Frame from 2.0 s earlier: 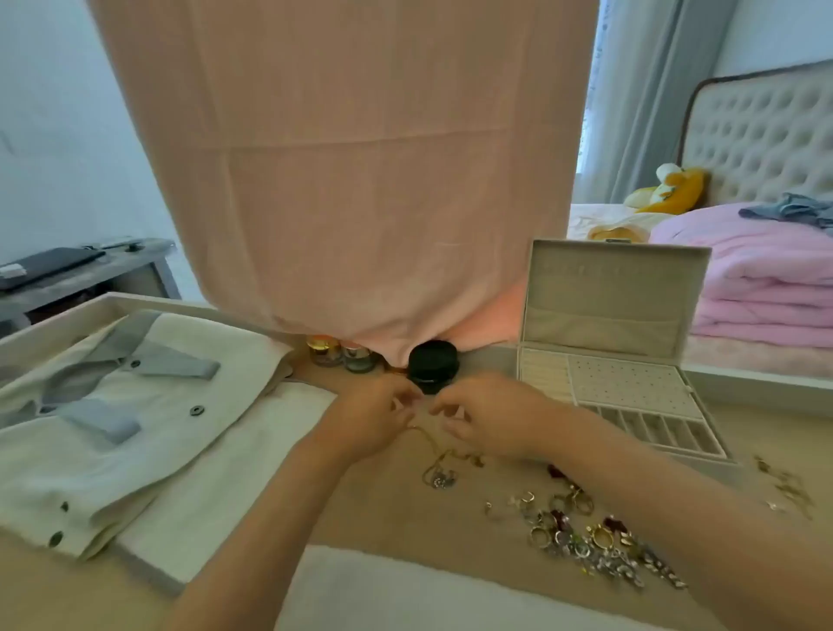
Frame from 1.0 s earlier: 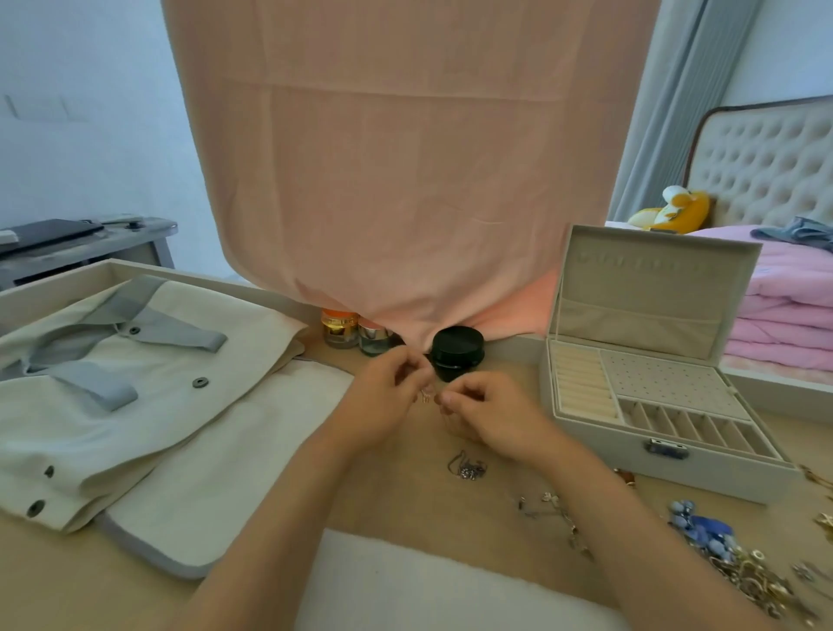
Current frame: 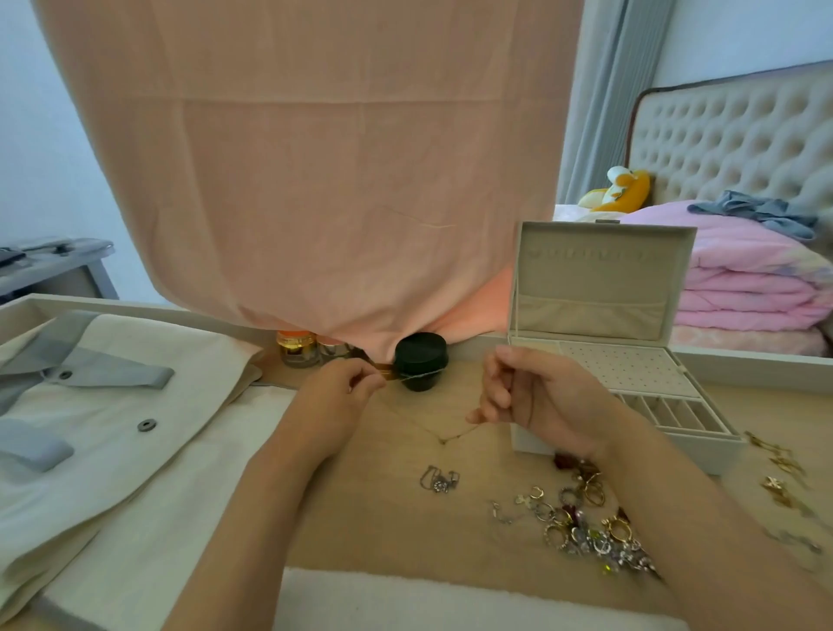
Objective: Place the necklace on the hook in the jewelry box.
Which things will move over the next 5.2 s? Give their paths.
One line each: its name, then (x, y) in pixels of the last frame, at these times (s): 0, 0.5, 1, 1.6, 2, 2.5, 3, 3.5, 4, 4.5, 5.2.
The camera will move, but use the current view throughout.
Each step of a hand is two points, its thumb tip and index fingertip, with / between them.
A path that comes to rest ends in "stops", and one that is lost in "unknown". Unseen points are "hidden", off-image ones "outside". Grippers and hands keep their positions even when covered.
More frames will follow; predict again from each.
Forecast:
thin gold pendant necklace: (429, 411) (535, 344) (606, 346) (626, 369) (631, 372) (580, 293) (560, 338) (542, 319) (536, 282) (550, 295) (567, 308)
left hand: (384, 372)/(388, 377) (457, 360)/(458, 374) (583, 353)/(582, 357) (631, 288)/(627, 310) (596, 229)/(615, 245) (566, 235)/(563, 259) (533, 247)/(519, 271) (521, 258)/(515, 276) (534, 283)/(543, 287) (535, 296)/(548, 295) (576, 306)/(577, 309)
right hand: (492, 354)/(490, 379) (560, 258)/(553, 281) (602, 235)/(593, 264) (625, 289)/(624, 318) (666, 265)/(674, 292) (607, 236)/(616, 259) (563, 229)/(566, 238) (554, 246)/(556, 254) (539, 293)/(520, 308) (555, 303)/(549, 317) (581, 326)/(557, 314)

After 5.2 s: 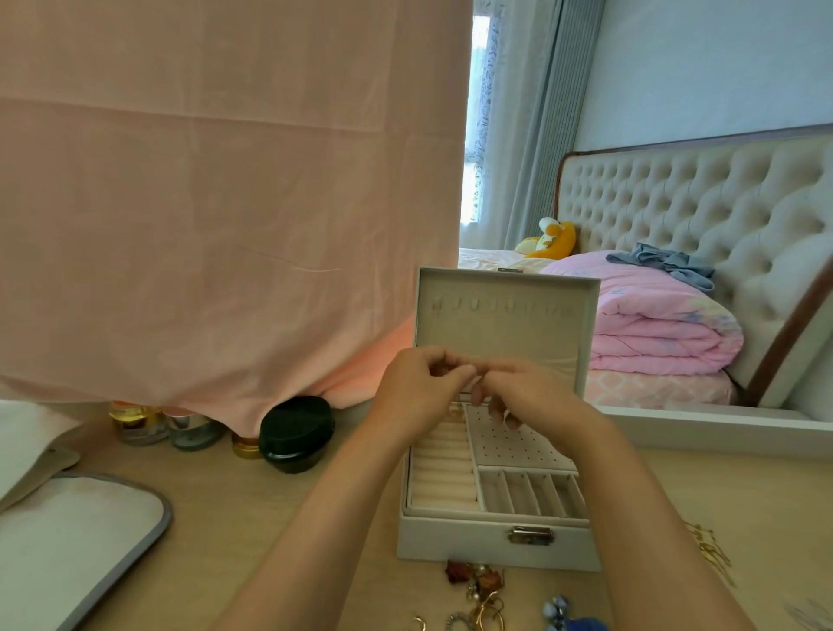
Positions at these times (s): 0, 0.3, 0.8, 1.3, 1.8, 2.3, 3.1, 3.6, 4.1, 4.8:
thin gold pendant necklace: (465, 368) (457, 359) (453, 330) (439, 323) stops
thin silver pendant necklace: (288, 616) (288, 616) (288, 616) (288, 616) (288, 616) (288, 616) (302, 606) (284, 595) (399, 521) (476, 443)
left hand: (473, 367)/(474, 369) (465, 360)/(471, 351) (450, 404)/(453, 373) (441, 391)/(449, 371) (450, 372)/(463, 348) (317, 522)/(332, 528) (294, 620)/(303, 597) (291, 538)/(297, 535) (353, 395)/(356, 404) (432, 427)/(441, 426)
right hand: (479, 390)/(452, 376) (472, 357)/(466, 380) (477, 293)/(474, 314) (466, 347)/(453, 347) (473, 355)/(456, 341) (339, 552)/(324, 532) (312, 596)/(306, 600) (279, 574)/(263, 541) (408, 449)/(399, 464) (506, 447)/(506, 450)

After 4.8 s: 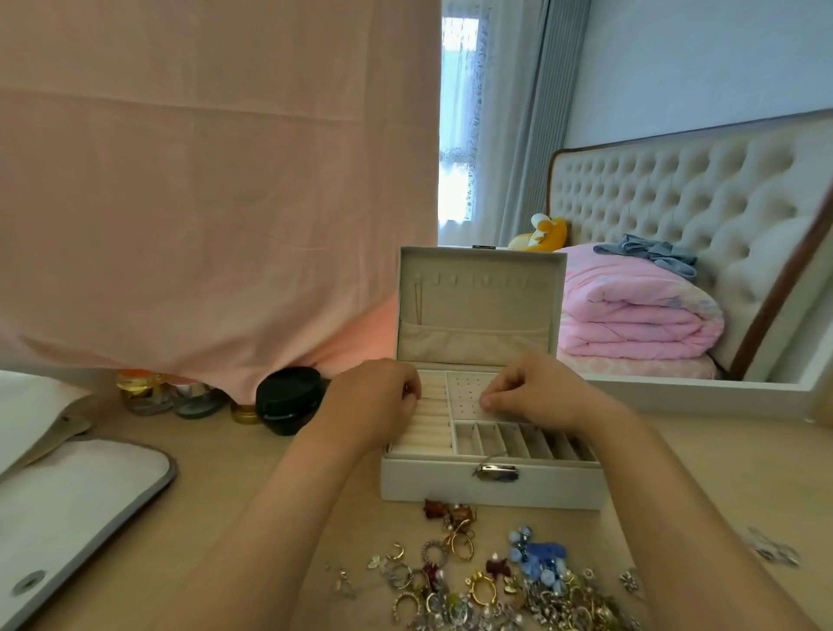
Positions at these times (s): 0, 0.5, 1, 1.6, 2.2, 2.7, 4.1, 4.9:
thin silver pendant necklace: (453, 401) (474, 433) (472, 434) (446, 386) (446, 406) (453, 418) (446, 358) (452, 332)
left hand: (412, 386)/(421, 387) (453, 376)/(467, 365) (454, 359)/(464, 364) (425, 345)/(425, 364) (435, 323)/(444, 343) (403, 329)/(406, 345) (437, 282)/(432, 312) (411, 274)/(404, 293)
right hand: (480, 403)/(479, 405) (447, 370)/(446, 380) (444, 353)/(436, 361) (463, 384)/(457, 396) (482, 314)/(495, 344) (497, 331)/(485, 340) (461, 282)/(458, 298) (448, 260)/(447, 266)

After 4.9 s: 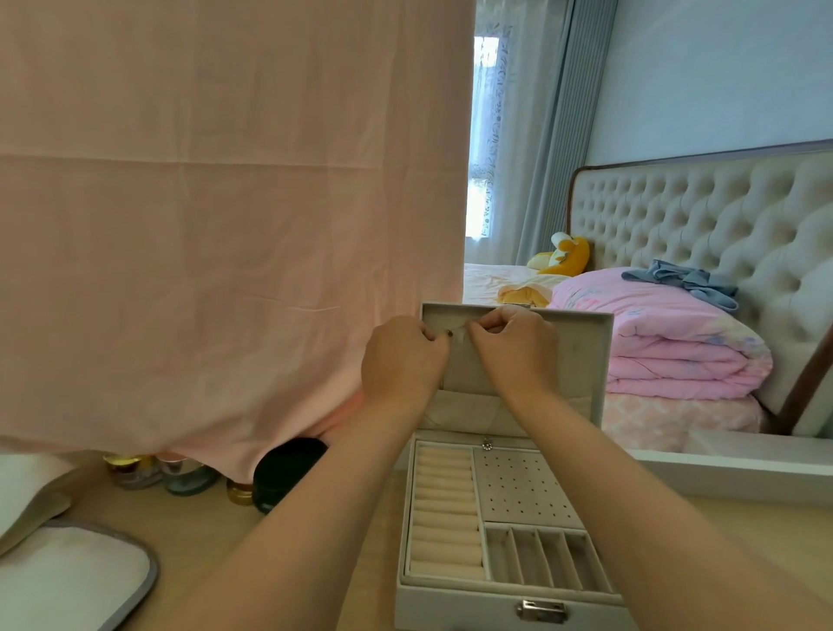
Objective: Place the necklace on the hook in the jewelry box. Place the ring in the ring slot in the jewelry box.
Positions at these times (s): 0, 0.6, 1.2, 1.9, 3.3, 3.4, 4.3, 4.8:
thin silver pendant necklace: (480, 410) (458, 374) (478, 398) (470, 399) (459, 363) (458, 365) stops
left hand: (432, 335)/(425, 361) (446, 372)/(455, 383) (481, 398)/(474, 376) (483, 396)/(489, 404) (464, 415)/(462, 392) (462, 418)/(461, 395) outside outside
right hand: (475, 319)/(473, 324) (468, 377)/(444, 390) (488, 374)/(479, 379) (462, 435)/(458, 442) (480, 396)/(467, 387) (475, 405)/(458, 395) outside outside

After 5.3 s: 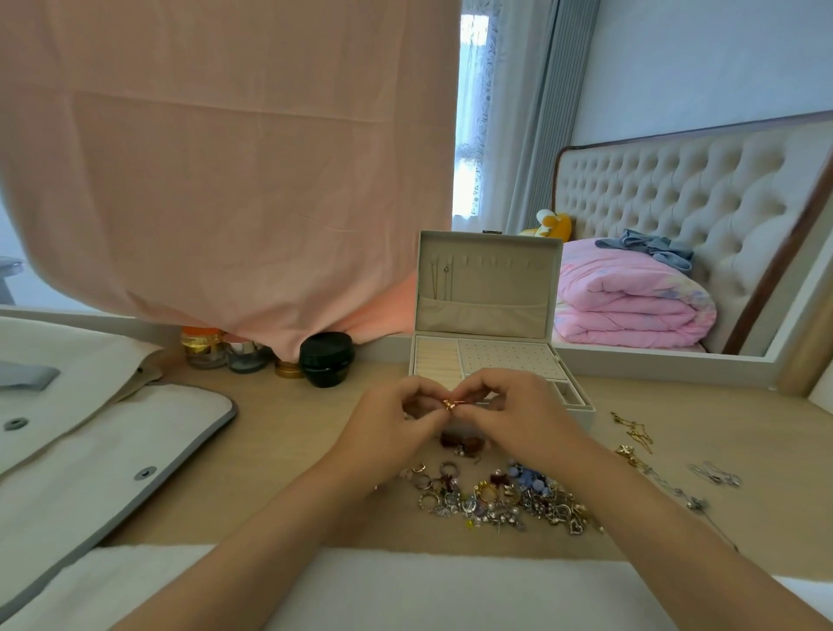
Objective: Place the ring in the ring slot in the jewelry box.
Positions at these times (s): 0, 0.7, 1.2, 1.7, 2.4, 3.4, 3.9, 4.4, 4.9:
gold bow ring: (452, 405) (433, 371) (441, 379) stops
ornate silver ring: (449, 471) (449, 471) (449, 471) (449, 471) (440, 439) (440, 346) (430, 333) (434, 363) (439, 367)
left hand: (451, 412)/(454, 397) (435, 375)/(439, 354) (432, 393)/(439, 366) (433, 397)/(435, 392) (440, 450)/(444, 432) (434, 340)/(437, 337) (421, 333)/(423, 331) (429, 365)/(431, 352) (433, 369)/(437, 359)
right hand: (453, 411)/(452, 402) (437, 369)/(439, 371) (448, 376)/(437, 378) (440, 397)/(433, 400) (441, 442)/(450, 438) (442, 346)/(438, 335) (432, 333)/(435, 326) (436, 358)/(429, 347) (451, 358)/(428, 358)

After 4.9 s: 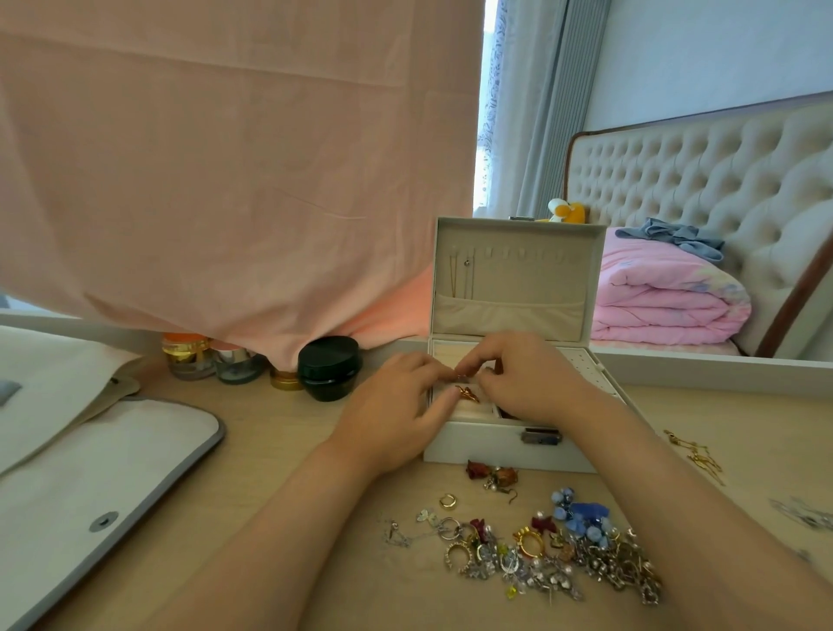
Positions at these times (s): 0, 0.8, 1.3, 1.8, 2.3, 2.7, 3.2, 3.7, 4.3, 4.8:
thin ring with gold charm: hidden hidden hidden (466, 533) (449, 494) (442, 478) (420, 469) (433, 383) (445, 334) (453, 323)
silver band ring: (448, 530) (448, 530) (448, 530) (448, 530) (448, 530) (448, 530) (452, 536) (476, 378) (477, 361) (477, 361)
left hand: (458, 384)/(461, 371) (458, 382)/(457, 354) (445, 513)/(454, 495) (434, 505)/(444, 493) (450, 504)/(456, 476) (440, 477)/(435, 465) (422, 465)/(435, 455) (429, 377)/(442, 367) (444, 322)/(452, 314) (454, 318)/(456, 313)
right hand: (478, 369)/(450, 369) (479, 365)/(457, 361) (462, 519)/(454, 512) (457, 536)/(451, 527) (453, 490)/(461, 487) (442, 466)/(441, 470) (450, 552)/(447, 541) (477, 381)/(479, 382) (472, 346)/(467, 344) (456, 328)/(456, 319)

